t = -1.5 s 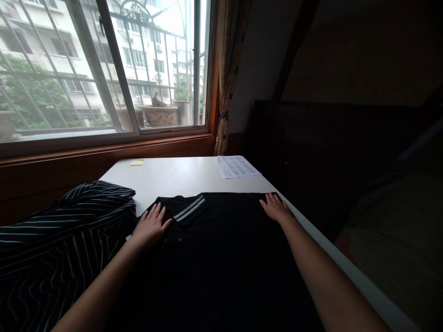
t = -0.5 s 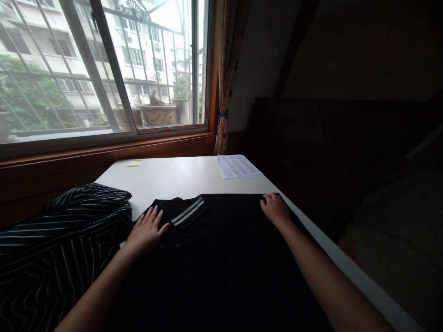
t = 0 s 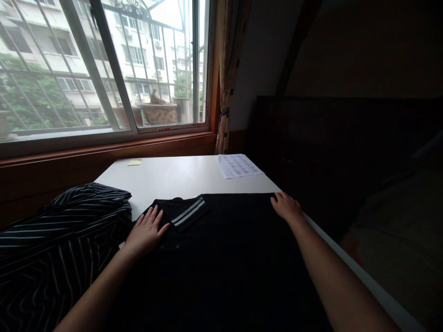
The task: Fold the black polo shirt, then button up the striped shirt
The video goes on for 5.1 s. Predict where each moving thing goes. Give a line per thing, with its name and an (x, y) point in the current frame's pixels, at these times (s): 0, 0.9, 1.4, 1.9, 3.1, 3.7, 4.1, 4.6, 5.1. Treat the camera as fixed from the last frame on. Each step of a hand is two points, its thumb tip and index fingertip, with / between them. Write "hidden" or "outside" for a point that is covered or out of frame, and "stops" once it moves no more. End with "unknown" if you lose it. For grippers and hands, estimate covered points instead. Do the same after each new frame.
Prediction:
right hand: (273, 198)/(275, 194) (253, 206)/(257, 196) (251, 203)/(252, 195) (242, 202)/(243, 194) (243, 204)/(245, 193) (241, 207)/(243, 196) (276, 204)/(279, 197) (275, 197)/(272, 190) (277, 199)/(273, 195)

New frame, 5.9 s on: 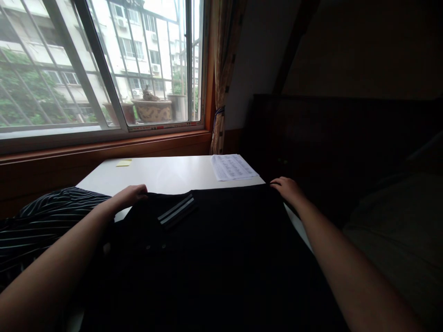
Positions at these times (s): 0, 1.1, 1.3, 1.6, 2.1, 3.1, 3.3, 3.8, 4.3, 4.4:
black polo shirt: (210, 256) (214, 287) (214, 299) (214, 304) (213, 300) (211, 307) (212, 301) (216, 296) stops
left hand: (147, 198)/(146, 196) (123, 217)/(128, 213) (120, 223)/(127, 218) (108, 243)/(119, 233) (103, 250)/(116, 241) (95, 259)/(114, 246) (76, 310)/(96, 298) outside outside outside
right hand: (272, 184)/(269, 184) (318, 209)/(312, 208) (327, 216)/(322, 215) (339, 226)/(331, 222) (349, 286)/(342, 282) (192, 269)/(182, 262) (187, 310)/(174, 306) outside outside outside/(211, 330)

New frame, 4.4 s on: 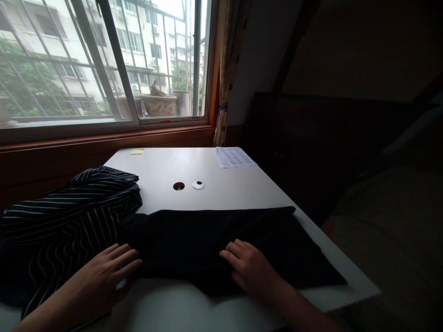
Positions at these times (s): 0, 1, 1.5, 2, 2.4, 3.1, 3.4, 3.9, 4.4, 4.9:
black polo shirt: (221, 247) (220, 248) (219, 241) (217, 239) (219, 239) (221, 240) (221, 240) (220, 240) (222, 241) (224, 241)
left hand: (129, 274)/(145, 266) (168, 271)/(177, 267) (173, 258)/(183, 256) (164, 263)/(174, 265) (141, 265)/(160, 260) (134, 261)/(152, 257) (129, 260)/(148, 253) (129, 265)/(149, 260) (153, 261)/(164, 260) (146, 260)/(154, 256)
right hand: (235, 267)/(221, 256) (310, 263)/(301, 250) (301, 244)/(294, 234) (307, 237)/(298, 233) (325, 236)/(316, 235) (338, 251)/(331, 248) (344, 253)/(335, 250) (341, 263)/(329, 260) (263, 280)/(255, 270) (223, 274)/(214, 270)

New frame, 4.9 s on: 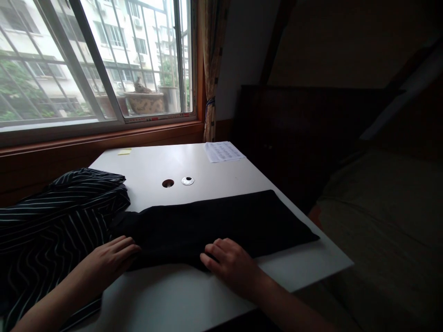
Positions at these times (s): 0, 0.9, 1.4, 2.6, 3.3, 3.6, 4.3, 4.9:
left hand: (134, 257)/(142, 253) (122, 266)/(137, 262) (129, 212)/(133, 206) (176, 218)/(174, 203) (175, 219)/(177, 203) (202, 227)/(202, 210) (180, 220)/(189, 212) (175, 226)/(176, 208)
right hand: (210, 262)/(201, 259) (209, 270)/(208, 270) (220, 221)/(215, 217) (219, 212)/(214, 201) (254, 203)/(255, 191) (257, 202)/(255, 193) (259, 202)/(254, 197) (260, 203)/(254, 197)

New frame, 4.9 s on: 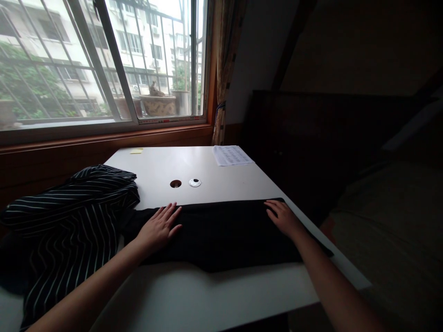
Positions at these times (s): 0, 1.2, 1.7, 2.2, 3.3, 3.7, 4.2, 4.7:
left hand: (181, 226)/(183, 208) (134, 210)/(137, 211) (182, 213)/(185, 200) unknown
right hand: (268, 210)/(263, 204) (269, 210)/(263, 204) (269, 210)/(264, 204) (267, 210)/(262, 202) (286, 222)/(285, 214) (252, 215)/(251, 202) (264, 205)/(266, 195) (269, 199)/(269, 192)

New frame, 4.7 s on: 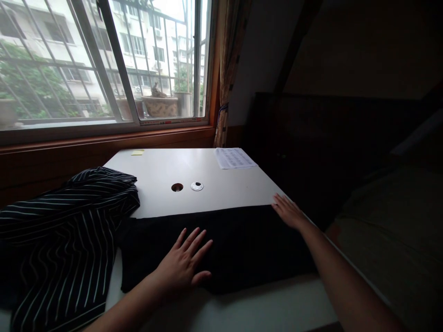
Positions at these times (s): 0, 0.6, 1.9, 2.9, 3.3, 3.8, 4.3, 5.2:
black polo shirt: (222, 249) (225, 257) (219, 255) stops
left hand: (209, 276)/(214, 242) (159, 225)/(162, 217) (129, 232)/(128, 233) (129, 232)/(129, 231) (136, 231)/(142, 220) (167, 250)/(177, 230) (170, 256)/(179, 234) (187, 250)/(197, 238)
right hand: (274, 205)/(274, 197) (276, 204)/(274, 197) (157, 258)/(149, 239) (152, 281)/(142, 254) (146, 303)/(135, 283) (201, 253)/(194, 232) (268, 216)/(265, 205) (283, 203)/(281, 202)

